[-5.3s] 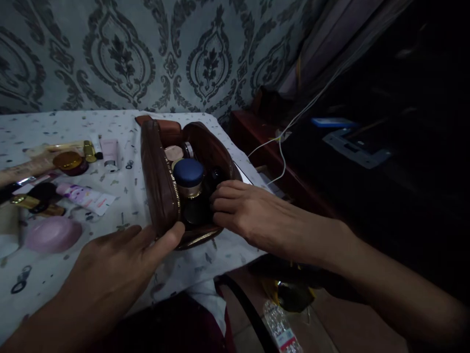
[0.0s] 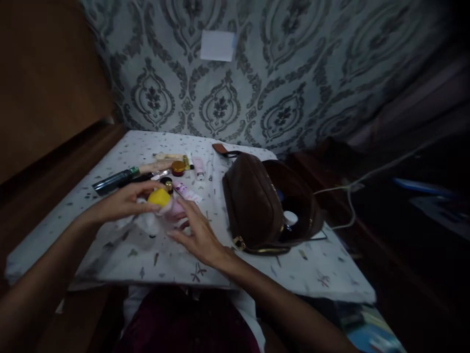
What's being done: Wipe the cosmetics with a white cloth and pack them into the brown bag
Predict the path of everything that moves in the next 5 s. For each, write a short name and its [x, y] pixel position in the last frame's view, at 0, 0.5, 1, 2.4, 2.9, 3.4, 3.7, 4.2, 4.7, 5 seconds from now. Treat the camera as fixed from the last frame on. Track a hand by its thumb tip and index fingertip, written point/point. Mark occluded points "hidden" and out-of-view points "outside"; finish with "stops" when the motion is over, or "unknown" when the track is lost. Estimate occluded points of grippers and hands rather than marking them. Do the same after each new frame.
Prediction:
small jar with yellow lid: [159, 200] [187, 227] [188, 237] [181, 237] [187, 233] [186, 238] [184, 238] [180, 236] [187, 226] [193, 222]
white cloth: [145, 222] [166, 221] [185, 228] [164, 233] [169, 239] [172, 242] [182, 233] [167, 228] [172, 226] [177, 232]
left hand: [163, 207]/[170, 192] [182, 224]/[186, 211] [183, 220]/[189, 218] [175, 212]/[166, 228] [171, 242]/[187, 222] [182, 238]/[180, 235] [185, 231]/[183, 228] [176, 221]/[176, 226] [178, 218]/[182, 213] [182, 228]/[184, 223]
right hand: [167, 234]/[173, 196] [177, 239]/[184, 220] [178, 246]/[182, 232] [173, 251]/[176, 228] [177, 243]/[179, 227] [181, 248]/[178, 232] [185, 245]/[183, 239] [175, 247]/[177, 227] [180, 237]/[183, 219] [182, 231]/[188, 219]

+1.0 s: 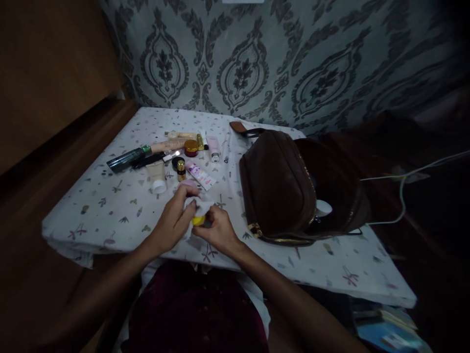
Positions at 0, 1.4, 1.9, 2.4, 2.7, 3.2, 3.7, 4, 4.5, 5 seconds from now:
small jar with yellow lid: [199, 219] [192, 218] [197, 214] [197, 220] [194, 219] [190, 217] [198, 207] [204, 203] [202, 206] [200, 205]
white cloth: [195, 209] [173, 212] [179, 219] [181, 222] [193, 214] [177, 208] [182, 207] [187, 213] [183, 209] [181, 205]
left hand: [194, 201]/[200, 200] [185, 192]/[176, 208] [181, 223]/[198, 203] [193, 219]/[191, 216] [196, 213]/[193, 209] [186, 202]/[186, 206] [188, 199]/[193, 194] [193, 209]/[194, 204] [187, 201]/[190, 197] [184, 204]/[190, 195]
right hand: [189, 226]/[192, 212] [183, 231]/[186, 209] [188, 224]/[190, 207] [191, 229]/[188, 213] [195, 226]/[194, 220] [185, 228]/[188, 208] [190, 218]/[194, 200] [193, 212]/[199, 200] [200, 213]/[196, 200] [197, 214]/[198, 196]

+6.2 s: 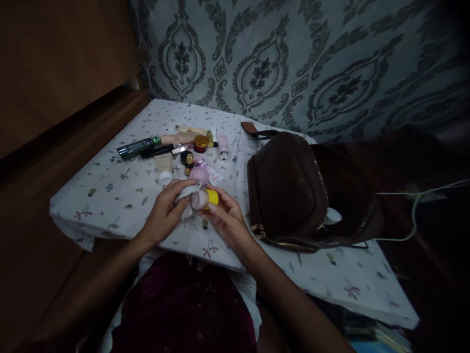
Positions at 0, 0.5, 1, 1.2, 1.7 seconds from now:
small jar with yellow lid: [206, 199] [214, 202] [219, 202] [218, 204] [384, 231]
white cloth: [187, 198] [197, 203] [198, 204] [197, 203] [256, 211]
left hand: [189, 197]/[200, 183] [198, 214]/[213, 211] [197, 207]/[213, 212] [193, 206]/[204, 210] [272, 214]/[269, 216]
right hand: [208, 205]/[206, 188] [217, 192]/[211, 197] [221, 186]/[210, 200] [227, 196]/[213, 194] [430, 256]/[367, 201]

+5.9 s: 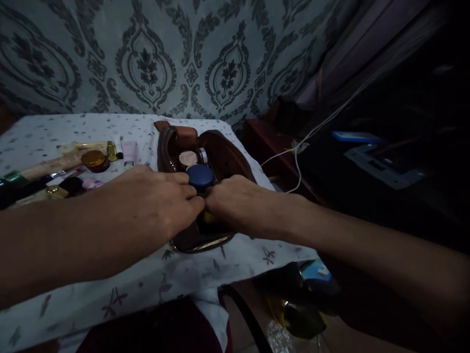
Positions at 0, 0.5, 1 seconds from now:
bottle with shiny gold cap: hidden [200, 188] [212, 190]
right hand: [216, 207]/[213, 216] [217, 208]/[204, 213] [228, 206]/[215, 213]

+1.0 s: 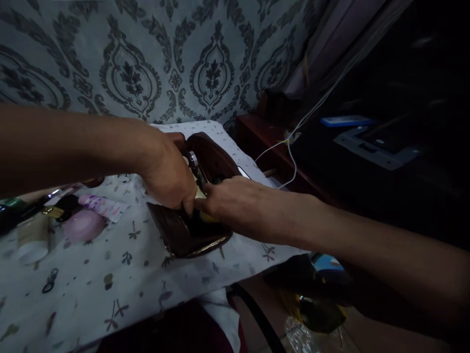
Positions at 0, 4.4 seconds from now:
right hand: [216, 207]/[206, 215] [221, 206]/[217, 214]

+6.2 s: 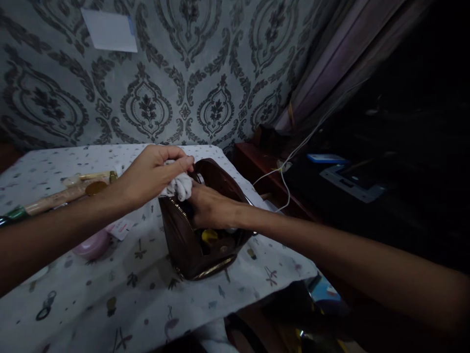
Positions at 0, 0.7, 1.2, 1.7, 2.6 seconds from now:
jar with blue lid: hidden hidden [192, 205] [193, 208] [184, 212]
bottle with shiny gold cap: hidden [214, 221] hidden hidden [197, 214]
brown leather bag: hidden [208, 216] [206, 216] [206, 216] [199, 214]
right hand: [189, 220]/[178, 200] [181, 207]/[167, 194] [199, 228]/[189, 223] [198, 231]/[195, 232] [210, 242]/[208, 238]

